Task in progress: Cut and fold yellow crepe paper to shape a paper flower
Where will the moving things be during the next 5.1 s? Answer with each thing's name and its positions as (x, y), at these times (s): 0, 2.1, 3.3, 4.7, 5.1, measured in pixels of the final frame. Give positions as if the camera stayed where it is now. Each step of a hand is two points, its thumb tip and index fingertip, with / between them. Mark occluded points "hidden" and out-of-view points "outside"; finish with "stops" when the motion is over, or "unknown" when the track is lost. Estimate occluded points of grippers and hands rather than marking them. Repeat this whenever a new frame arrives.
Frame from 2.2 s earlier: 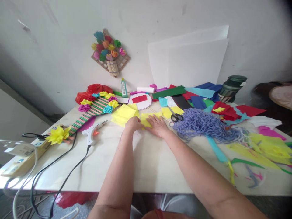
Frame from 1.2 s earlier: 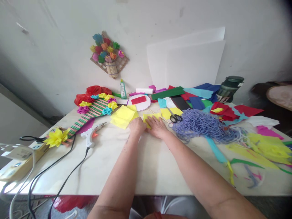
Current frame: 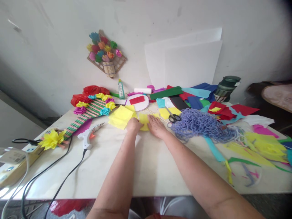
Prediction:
yellow crepe paper strip: (144, 122) (148, 121) (150, 120) (152, 119) (152, 119)
left hand: (143, 125)/(139, 123) (145, 120)/(146, 124) (151, 126)/(147, 122) (151, 124)/(149, 122) (152, 123)/(152, 124)
right hand: (148, 124)/(148, 116) (150, 126)/(149, 113) (154, 120)/(150, 117) (154, 123)/(153, 123) (154, 124)/(153, 123)

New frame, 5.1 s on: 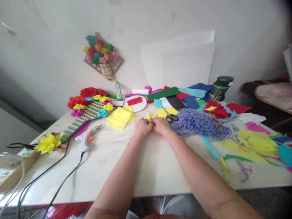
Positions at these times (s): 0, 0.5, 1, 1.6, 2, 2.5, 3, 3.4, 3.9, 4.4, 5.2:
left hand: (150, 123)/(150, 125) (149, 125)/(151, 124) (151, 126)/(152, 123) (152, 127)/(152, 122) (152, 127)/(152, 122) (149, 127)/(148, 121) (150, 126)/(151, 119) (152, 126)/(152, 119) (152, 126)/(154, 120) (153, 126)/(154, 120) (153, 122)/(147, 119)
right hand: (152, 125)/(151, 124) (155, 126)/(151, 123) (155, 126)/(151, 115) (154, 122)/(152, 122) (155, 124)/(151, 122) (154, 125)/(151, 123) (154, 125)/(151, 123) (155, 124)/(153, 124) (157, 124)/(153, 119) (155, 123)/(153, 119) (154, 123)/(157, 117)

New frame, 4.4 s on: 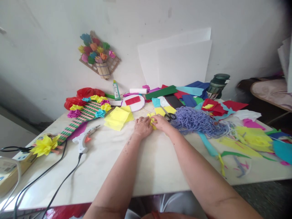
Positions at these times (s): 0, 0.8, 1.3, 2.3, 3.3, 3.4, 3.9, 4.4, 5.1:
yellow crepe paper strip: (152, 120) (153, 120) (152, 119) (151, 113) (147, 113) stops
left hand: (151, 125)/(152, 119) (151, 121)/(145, 118) (152, 121)/(149, 121) (151, 115)/(146, 109) (148, 112)/(149, 113) (147, 112)/(148, 113) stops
right hand: (153, 123)/(151, 118) (152, 123)/(155, 116) (152, 122)/(156, 115) (150, 119)/(151, 118) (150, 120)/(151, 120) (150, 120)/(151, 120) (163, 111)/(163, 113) (169, 115)/(170, 114) (170, 112)/(169, 107)

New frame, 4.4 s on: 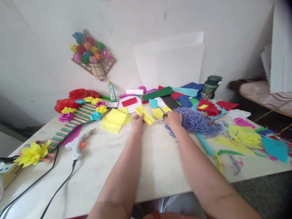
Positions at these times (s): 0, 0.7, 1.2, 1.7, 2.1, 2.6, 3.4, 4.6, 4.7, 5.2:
yellow crepe paper strip: (145, 114) (144, 114) (141, 114) (138, 113) stops
black-handled scissors: (164, 113) (165, 109) (162, 107) (155, 117) (155, 119) stops
left hand: (145, 113)/(144, 115) (144, 113)/(143, 115) (140, 113)/(140, 113) (137, 112)/(137, 113) stops
right hand: (167, 116)/(167, 115) (168, 113)/(167, 108) (159, 110)/(159, 106) (154, 118)/(154, 120) (153, 121)/(152, 124) (152, 123)/(151, 124) stops

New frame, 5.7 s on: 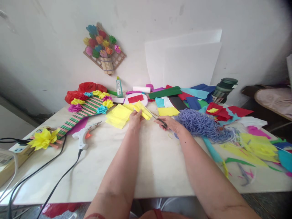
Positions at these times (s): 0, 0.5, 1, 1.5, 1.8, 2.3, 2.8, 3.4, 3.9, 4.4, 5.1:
right hand: (155, 122)/(157, 125) (155, 122)/(157, 124) (155, 122)/(155, 124) (155, 123)/(155, 123) (155, 122)/(155, 123) (155, 121)/(154, 122) (156, 122)/(154, 121) (156, 121)/(155, 122) (154, 121)/(154, 121) (154, 122)/(153, 119) (154, 121)/(154, 117)

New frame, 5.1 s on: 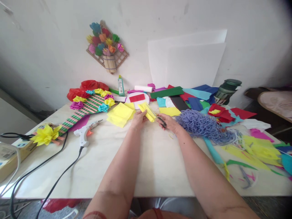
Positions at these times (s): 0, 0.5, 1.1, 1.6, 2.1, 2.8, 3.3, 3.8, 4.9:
right hand: (156, 121)/(155, 117) (156, 120)/(155, 118) (156, 120)/(154, 114) (157, 121)/(158, 110) stops

